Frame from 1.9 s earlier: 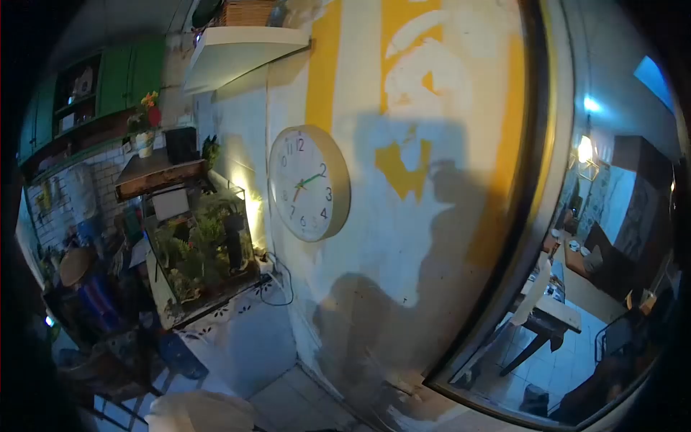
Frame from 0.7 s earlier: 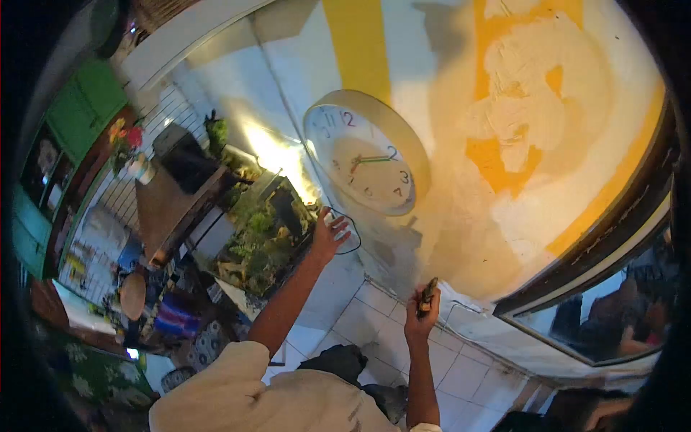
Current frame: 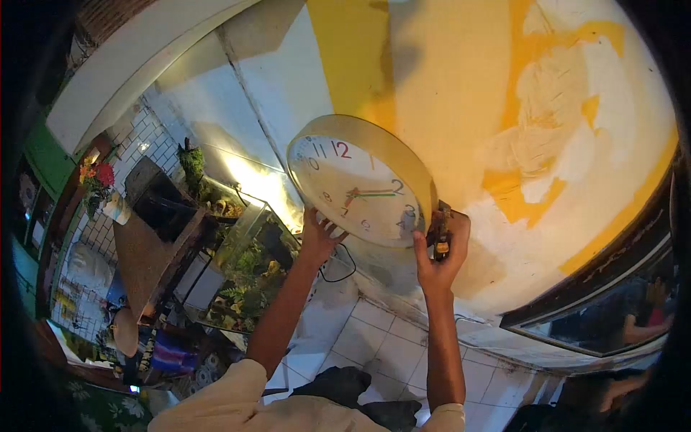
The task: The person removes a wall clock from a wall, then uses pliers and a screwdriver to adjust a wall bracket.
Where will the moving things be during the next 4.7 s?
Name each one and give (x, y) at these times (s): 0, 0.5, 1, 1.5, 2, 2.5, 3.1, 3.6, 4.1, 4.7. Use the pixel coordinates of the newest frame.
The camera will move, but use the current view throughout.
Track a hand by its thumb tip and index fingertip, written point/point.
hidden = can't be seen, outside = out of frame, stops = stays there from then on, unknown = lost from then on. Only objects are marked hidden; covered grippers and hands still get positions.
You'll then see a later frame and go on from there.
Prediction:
round wall clock with yellow rim: (360, 184) (358, 183) (360, 182) (361, 184) (361, 184) (361, 184) (361, 184) (352, 188) (353, 236) (447, 333)
yellow-and-black-handled pliers: (439, 230) (435, 234) (433, 232) (436, 230) (436, 229) (435, 228) (434, 228) (431, 238) (434, 289) (485, 387)
left hand: (307, 204)/(320, 203) (308, 198)/(327, 197) (307, 197)/(331, 195) (310, 197)/(336, 194) (311, 197)/(335, 194) (309, 196)/(336, 193) (307, 194)/(337, 191) (299, 199)/(327, 196) (294, 240)/(322, 234) (380, 296)/(408, 295)
right hand: (419, 230)/(439, 213) (423, 231)/(437, 212) (423, 231)/(438, 206) (425, 230)/(443, 207) (423, 229)/(443, 204) (423, 230)/(442, 204) (420, 228)/(442, 205) (413, 235)/(434, 211) (413, 283)/(434, 265) (473, 389)/(497, 371)

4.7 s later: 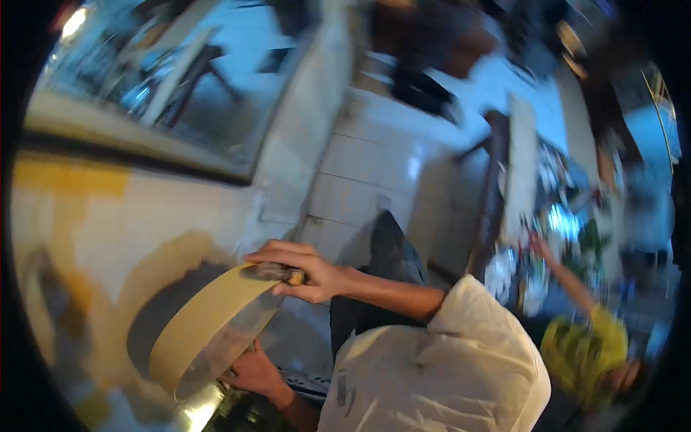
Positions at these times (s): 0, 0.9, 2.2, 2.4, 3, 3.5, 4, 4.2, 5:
round wall clock with yellow rim: (216, 329) (432, 200) (555, 179) (555, 181) (556, 193) (557, 192) (555, 192) (555, 192) (555, 183)
yellow-and-black-handled pliers: (275, 273) (474, 223) (565, 208) (563, 210) (564, 224) (564, 222) (563, 221) (563, 222) (528, 202)
left hand: (216, 371)/(211, 340) (369, 205)/(368, 203) (546, 159)/(539, 163) (545, 161)/(539, 165) (546, 175)/(538, 177) (548, 174)/(539, 177) (547, 174)/(539, 174) (546, 176)/(541, 174) (441, 203)/(442, 203)
right hand: (275, 298)/(252, 260) (469, 223)/(469, 212) (565, 202)/(562, 204) (564, 204)/(561, 207) (564, 219)/(561, 222) (564, 217)/(561, 220) (565, 216)/(561, 218) (564, 219)/(560, 221) (524, 206)/(531, 203)

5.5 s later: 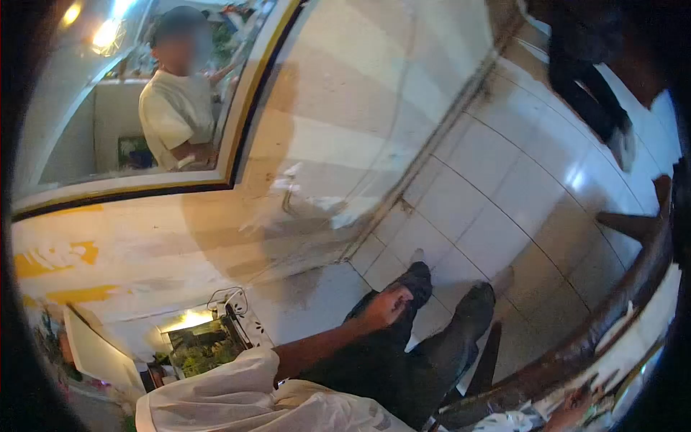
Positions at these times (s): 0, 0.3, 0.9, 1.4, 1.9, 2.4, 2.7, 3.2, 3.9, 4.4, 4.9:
red-handled pliers: (553, 378) (535, 365) (339, 194) (335, 193) (322, 186) (306, 191) (304, 192) (302, 189) (301, 194) (301, 194) (306, 190)
left hand: (402, 302)/(407, 296) (381, 277)/(384, 272) (330, 210)/(338, 205) (331, 202)/(336, 200) (306, 209)/(300, 215) (286, 204)/(283, 212) (285, 203)/(280, 211) stops
right hand: (577, 393)/(589, 389) (541, 353)/(556, 341) (345, 207)/(333, 194) (344, 210)/(336, 198) (336, 203)/(322, 190) (316, 208)/(309, 192) (311, 208)/(308, 192) (309, 208)/(307, 185) (307, 212)/(305, 190) (308, 211)/(304, 191) (313, 208)/(310, 187)

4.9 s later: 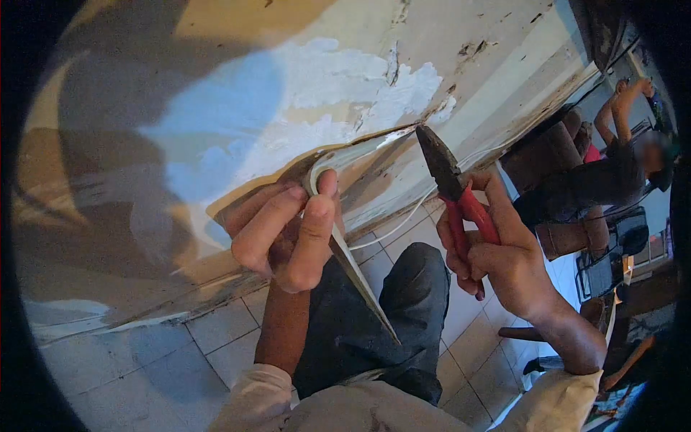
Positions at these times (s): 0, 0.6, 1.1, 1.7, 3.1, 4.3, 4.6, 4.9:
red-handled pliers: (455, 198) (455, 196) (473, 175) (440, 202) (448, 196) (458, 186) (467, 180) (447, 199)
left hand: (331, 176)/(329, 196) (340, 178)/(327, 192) (372, 153)/(367, 157) (335, 188)/(317, 197) (324, 182)/(316, 201) (341, 164)/(336, 182) (340, 171)/(332, 188) (322, 181)/(315, 201)
right hand: (472, 264)/(454, 195) (486, 255)/(447, 203) (498, 232)/(465, 190) (464, 263)/(446, 205) (467, 250)/(452, 183) (449, 198)/(449, 226) (445, 207)/(449, 224) (438, 218)/(437, 232)

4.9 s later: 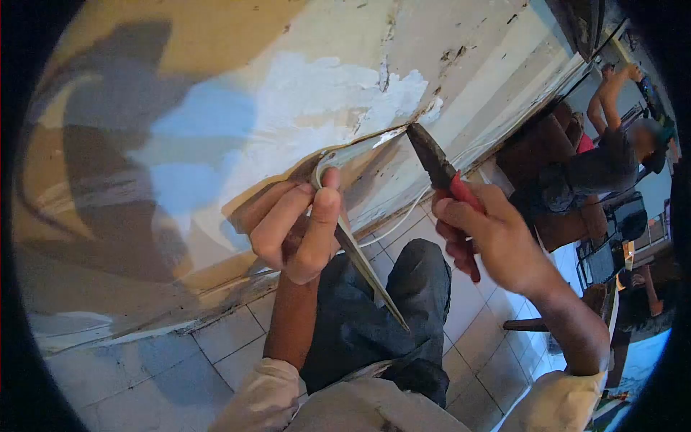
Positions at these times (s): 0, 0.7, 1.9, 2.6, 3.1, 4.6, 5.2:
red-handled pliers: (449, 188) (458, 208) (444, 190) (458, 207) (453, 199) (448, 188) (449, 186)
right hand: (443, 205)/(442, 219) (466, 248)/(441, 225) (460, 236)/(430, 210) (476, 253)/(442, 219) (470, 240)/(437, 205) (465, 228)/(436, 201) (468, 234)/(442, 209)

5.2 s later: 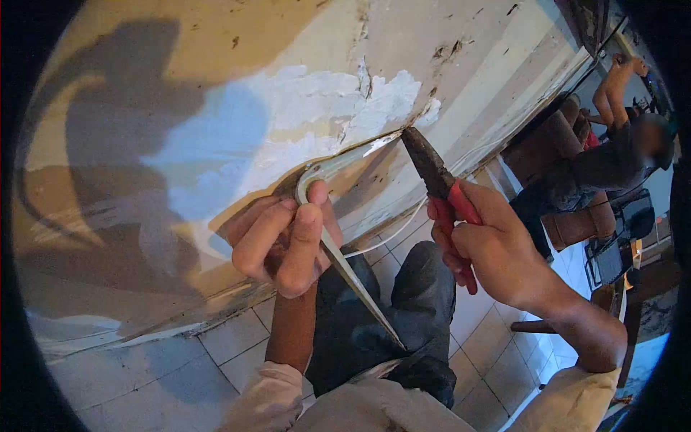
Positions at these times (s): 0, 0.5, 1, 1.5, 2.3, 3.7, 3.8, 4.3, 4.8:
red-handled pliers: (445, 194) (447, 195) (450, 215) (445, 207) (447, 200) (452, 197) (451, 196) (449, 185) (444, 188)
left hand: (325, 184)/(315, 206) (325, 189)/(316, 210) (324, 189)/(311, 202) (309, 193)/(305, 215) (317, 191)/(296, 215) (318, 188)/(309, 213) (320, 188)/(311, 213) (324, 174)/(322, 191) (323, 181)/(315, 200)
right hand: (464, 246)/(437, 219) (459, 244)/(439, 219) (470, 268)/(428, 223) (477, 261)/(413, 223) (487, 247)/(420, 221) (470, 225)/(444, 218) (475, 228)/(446, 214) (472, 230)/(439, 201) (453, 221)/(440, 212)

